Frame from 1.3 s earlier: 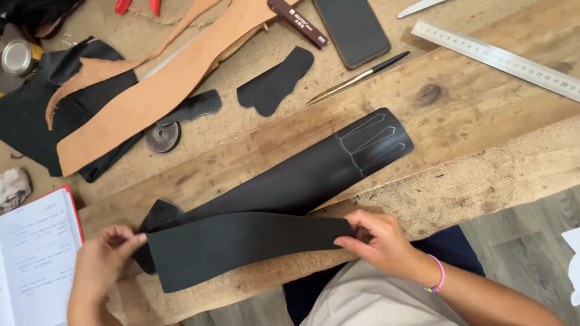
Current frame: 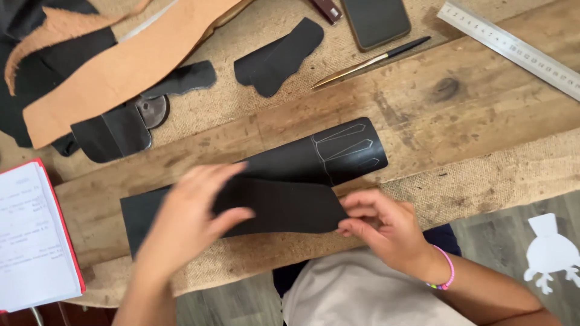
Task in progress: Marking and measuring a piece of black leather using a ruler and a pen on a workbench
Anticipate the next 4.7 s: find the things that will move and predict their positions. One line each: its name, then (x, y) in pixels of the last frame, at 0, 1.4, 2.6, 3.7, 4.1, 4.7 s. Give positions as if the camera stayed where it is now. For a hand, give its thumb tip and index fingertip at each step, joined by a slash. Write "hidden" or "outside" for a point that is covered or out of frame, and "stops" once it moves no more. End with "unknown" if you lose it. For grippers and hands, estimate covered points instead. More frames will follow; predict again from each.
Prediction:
plain black leather strip: (240, 208) (294, 152) (297, 150) (295, 151) (294, 154) (293, 160)
black leather strip with white markings: (285, 163) (287, 168) (298, 170) hidden hidden hidden
left hand: (247, 213)/(242, 172) (305, 145)/(299, 138) (306, 141)/(302, 137) stops
right hand: (344, 223)/(348, 206) (380, 160)/(383, 151) (379, 159)/(379, 149) (378, 162)/(383, 153) (376, 165)/(398, 170) (403, 162)/(405, 154)

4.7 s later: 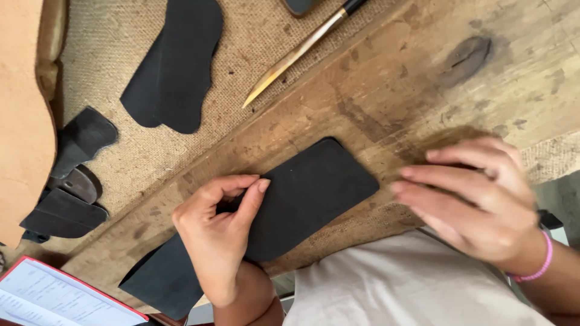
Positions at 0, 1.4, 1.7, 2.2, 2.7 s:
plain black leather strip: (252, 225) (251, 228) (246, 229) (246, 231) (241, 238)
right hand: (396, 197)/(398, 185) (391, 194)/(386, 193) (365, 188)/(350, 189) (363, 185)/(351, 185) (345, 182)/(325, 148)

